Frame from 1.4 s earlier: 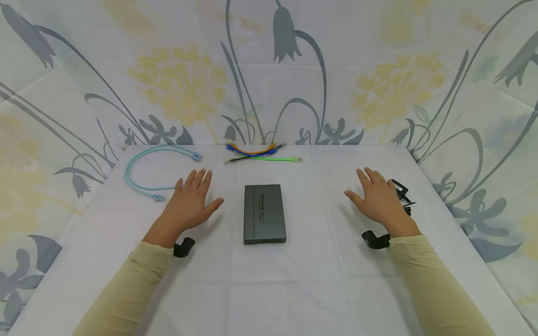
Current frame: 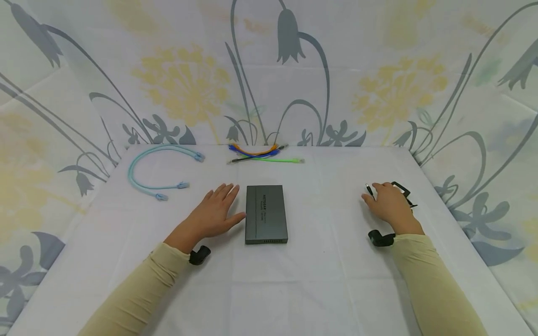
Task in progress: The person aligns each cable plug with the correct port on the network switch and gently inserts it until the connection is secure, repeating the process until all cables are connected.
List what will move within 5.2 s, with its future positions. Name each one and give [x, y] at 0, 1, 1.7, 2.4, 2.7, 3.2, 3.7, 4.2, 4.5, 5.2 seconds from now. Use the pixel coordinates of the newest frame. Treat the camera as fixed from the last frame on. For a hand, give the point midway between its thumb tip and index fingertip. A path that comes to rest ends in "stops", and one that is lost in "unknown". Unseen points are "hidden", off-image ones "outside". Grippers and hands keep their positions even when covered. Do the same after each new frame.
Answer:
black power adapter with cord: [403, 193] [401, 193] [398, 194] [392, 194] [391, 193] [388, 193] [376, 192] [371, 192] [367, 192] [363, 192]
left hand: [244, 200] [259, 217] [263, 221] [269, 223] [269, 223] unknown
right hand: [370, 190] [369, 195] [362, 190] [342, 187] [334, 187] [324, 186] [308, 186] [303, 188] [299, 189] [295, 192]

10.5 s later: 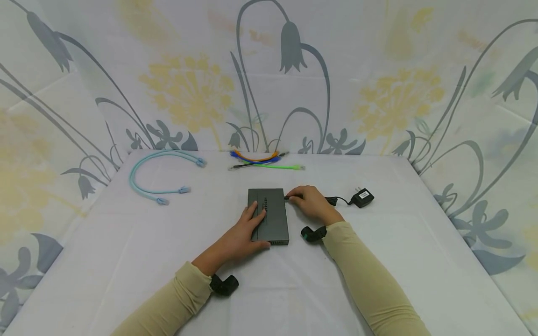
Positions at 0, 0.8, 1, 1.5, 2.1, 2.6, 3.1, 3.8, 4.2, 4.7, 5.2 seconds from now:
gray network switch: [269, 217] [274, 215] [276, 215] [292, 211] [311, 208] hidden hidden [326, 200] stops
black power adapter with cord: [361, 198] [363, 198] [364, 199] [368, 199] [377, 198] [385, 197] [387, 196] [388, 197] [382, 199] stops
right hand: [290, 197] [292, 196] [297, 194] [312, 192] [330, 188] [339, 187] [341, 185] [342, 185] [339, 188] [322, 207] [323, 209]

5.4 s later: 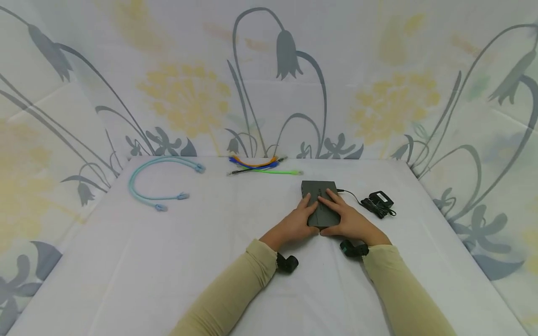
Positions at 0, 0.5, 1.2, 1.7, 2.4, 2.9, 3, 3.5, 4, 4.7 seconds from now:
green ethernet cable: [272, 172] [272, 172] [272, 172] [272, 172] [272, 172] [270, 171] [270, 172] [265, 173] [263, 178] [263, 172]
left hand: [320, 213] [317, 207] [300, 190] [293, 185] [291, 179] [290, 178] [289, 178] [287, 178] [286, 179] [287, 170]

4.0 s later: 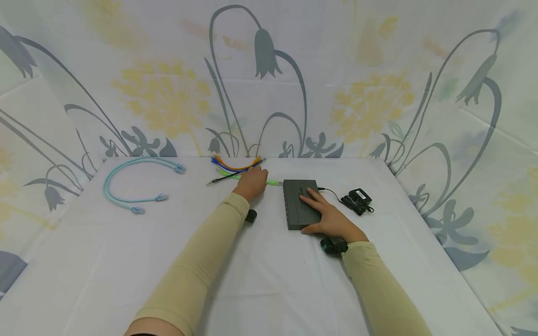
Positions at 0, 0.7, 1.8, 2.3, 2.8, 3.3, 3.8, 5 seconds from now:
green ethernet cable: [244, 177] [244, 172] [241, 164] [241, 155] [239, 165] [238, 176] [236, 192] [240, 215]
left hand: [268, 179] [269, 170] [265, 155] [264, 145] [263, 157] [263, 175] [263, 193] [270, 216]

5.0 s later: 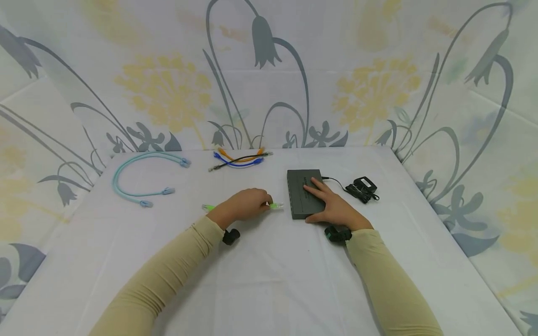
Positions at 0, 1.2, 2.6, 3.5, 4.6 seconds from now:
green ethernet cable: [242, 206] [249, 210] stops
left hand: [273, 207] [279, 210] [284, 210] stops

